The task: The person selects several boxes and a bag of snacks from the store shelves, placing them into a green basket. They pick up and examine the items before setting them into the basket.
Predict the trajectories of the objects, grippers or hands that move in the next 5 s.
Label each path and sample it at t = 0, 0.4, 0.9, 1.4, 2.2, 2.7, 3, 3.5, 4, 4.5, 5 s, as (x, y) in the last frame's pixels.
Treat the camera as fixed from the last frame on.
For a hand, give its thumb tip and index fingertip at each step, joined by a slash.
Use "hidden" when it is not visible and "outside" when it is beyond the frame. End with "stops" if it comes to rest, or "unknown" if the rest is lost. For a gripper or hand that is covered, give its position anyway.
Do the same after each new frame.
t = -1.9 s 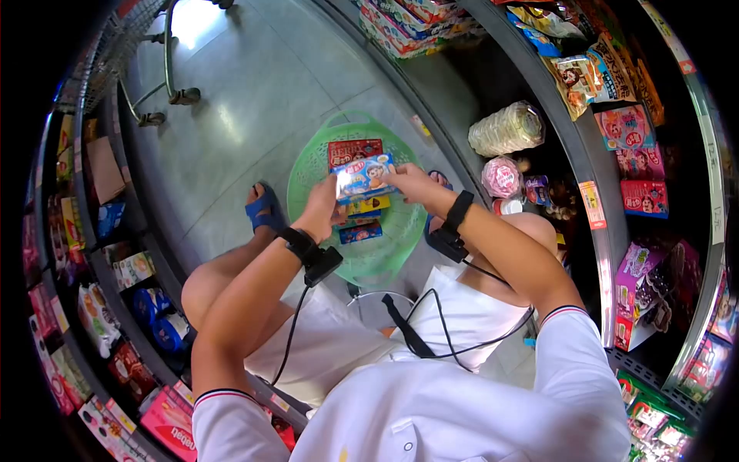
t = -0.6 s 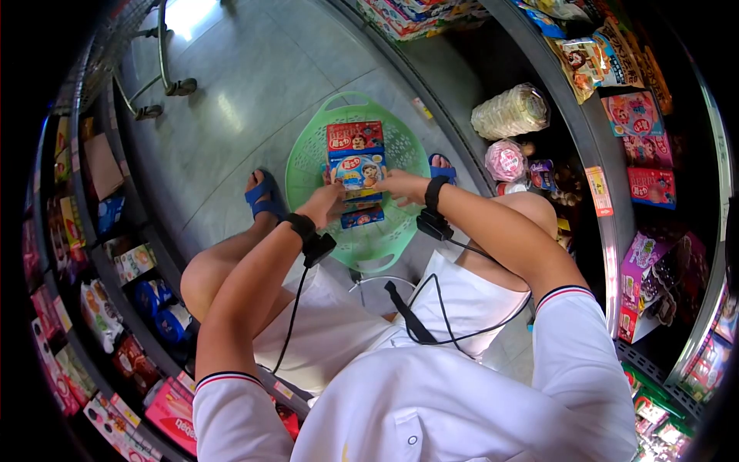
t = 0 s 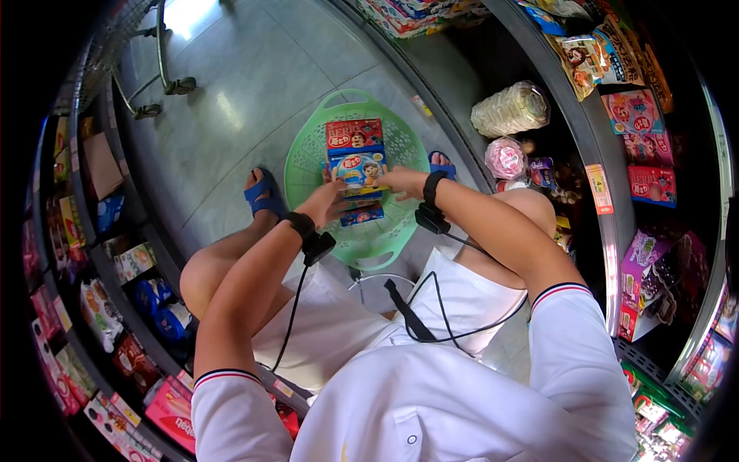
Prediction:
left hand: (347, 183)/(343, 185) (343, 179)/(343, 184) (341, 178)/(342, 185) (341, 175)/(344, 184) (339, 172)/(337, 179) (340, 152)/(346, 156) (333, 142)/(336, 145) (319, 125)/(331, 125) stops
right hand: (372, 182)/(382, 176) (370, 185)/(377, 179) (369, 184)/(381, 178) (365, 180)/(375, 179) (370, 175)/(376, 174) (384, 193)/(379, 192) (385, 190)/(376, 189) (376, 191)/(371, 186) (373, 189)/(365, 188) (374, 198)/(368, 190) (373, 193)/(370, 183)

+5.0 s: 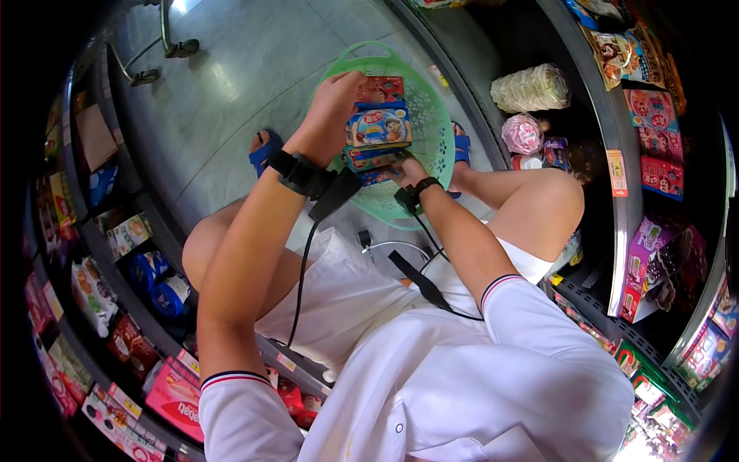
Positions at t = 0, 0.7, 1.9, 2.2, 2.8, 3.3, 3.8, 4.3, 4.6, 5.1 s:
red berry snack box: (663, 177) (663, 177) (663, 177) (661, 175) (662, 183) (497, 61) (394, 79) (386, 87) (384, 88) (378, 122)
left hand: (364, 71)/(370, 76) (367, 71)/(371, 76) (438, 220)/(433, 201) (441, 235)/(435, 215) (448, 231)/(441, 220) (406, 102)/(417, 103) (363, 77)/(374, 86) (344, 77)/(357, 83) (342, 77)/(355, 82) (346, 105)/(356, 111)
right hand: (393, 156)/(389, 147) (412, 145)/(408, 135) (663, 190)/(669, 187) (677, 193)/(692, 197) (678, 203)/(685, 200) (573, 95)/(562, 83) (454, 73)/(442, 76) (449, 82)/(437, 86) (446, 85)/(434, 91) (416, 128)/(414, 133)

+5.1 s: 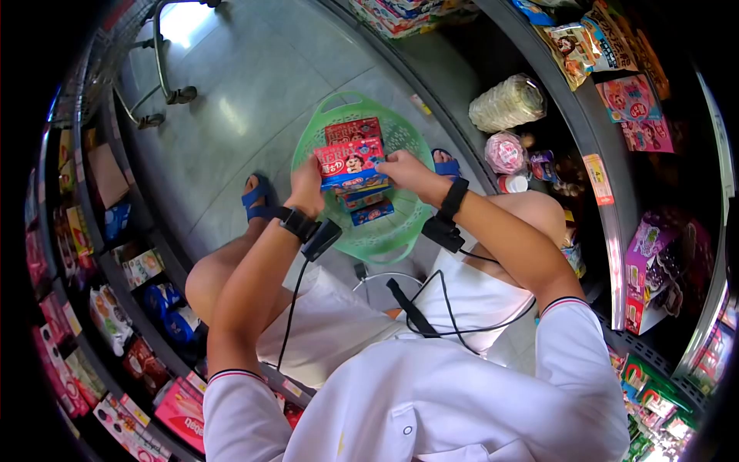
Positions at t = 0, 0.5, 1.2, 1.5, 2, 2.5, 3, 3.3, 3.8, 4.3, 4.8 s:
red berry snack box: (351, 163) (358, 145) (357, 142) (356, 139) (356, 136) (355, 136) (356, 135) (356, 135) (356, 135) (356, 133) (373, 149)
left hand: (314, 153)/(325, 156) (326, 147)/(332, 151) (334, 152)/(340, 160) (335, 151)/(344, 160) (338, 149)/(344, 155) (339, 154)/(348, 160) (344, 159)/(351, 162) (345, 155)/(352, 162) (346, 155)/(352, 156) (343, 151)/(347, 150) (351, 142)/(359, 139)
right hand: (377, 168)/(379, 172) (379, 153)/(382, 153) (378, 153)/(383, 147) (378, 152)/(384, 144) (377, 148)/(384, 140) (377, 148)/(384, 141) (376, 148)/(383, 142) (376, 148)/(383, 141) (376, 148)/(382, 142) (371, 149)/(376, 140) (506, 109)/(505, 98)

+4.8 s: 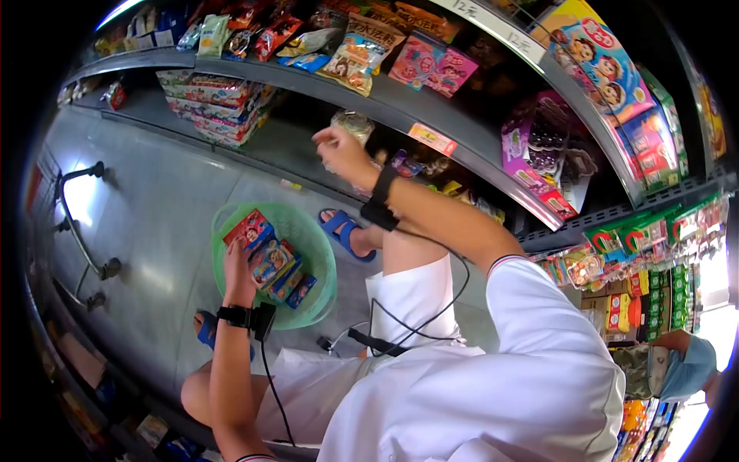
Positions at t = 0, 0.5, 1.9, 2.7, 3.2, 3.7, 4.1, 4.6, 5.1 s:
red berry snack box: (249, 232) (266, 249) (211, 221) stops
pink and light-blue snack box: (416, 61) (414, 63) (250, 225) (252, 235) (247, 226) (267, 256) stops
left hand: (239, 239)/(245, 235) (243, 235)/(247, 229) (223, 246)/(214, 241) (233, 236)/(227, 235) (220, 244)/(229, 250) (246, 265)/(265, 271) (250, 266)/(265, 272) (252, 268)/(262, 277) (256, 268)/(262, 278)
right hand: (321, 148)/(317, 141) (429, 61)/(445, 47) (262, 204)/(264, 195) (262, 214)/(258, 193) (264, 217)/(268, 214) (281, 246)/(287, 244) (278, 250)/(283, 244) (273, 256)/(279, 249) (275, 259)/(282, 255)

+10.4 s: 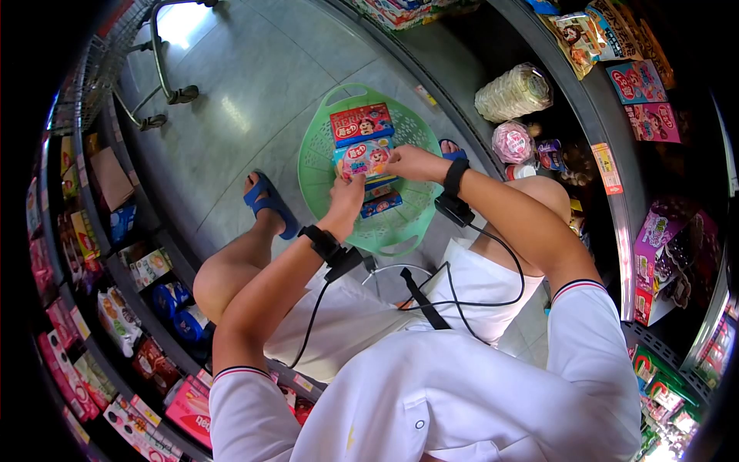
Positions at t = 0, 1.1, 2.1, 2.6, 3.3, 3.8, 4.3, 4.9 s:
left hand: (360, 173)/(349, 177) (363, 178)/(359, 185) (364, 178)/(363, 185) stops
right hand: (383, 170)/(393, 169) (383, 171)/(391, 168) (382, 172)/(391, 172) (381, 173)/(390, 171) (382, 173)/(391, 171) (382, 173)/(391, 169) (387, 166)/(397, 159) (388, 165)/(396, 153)

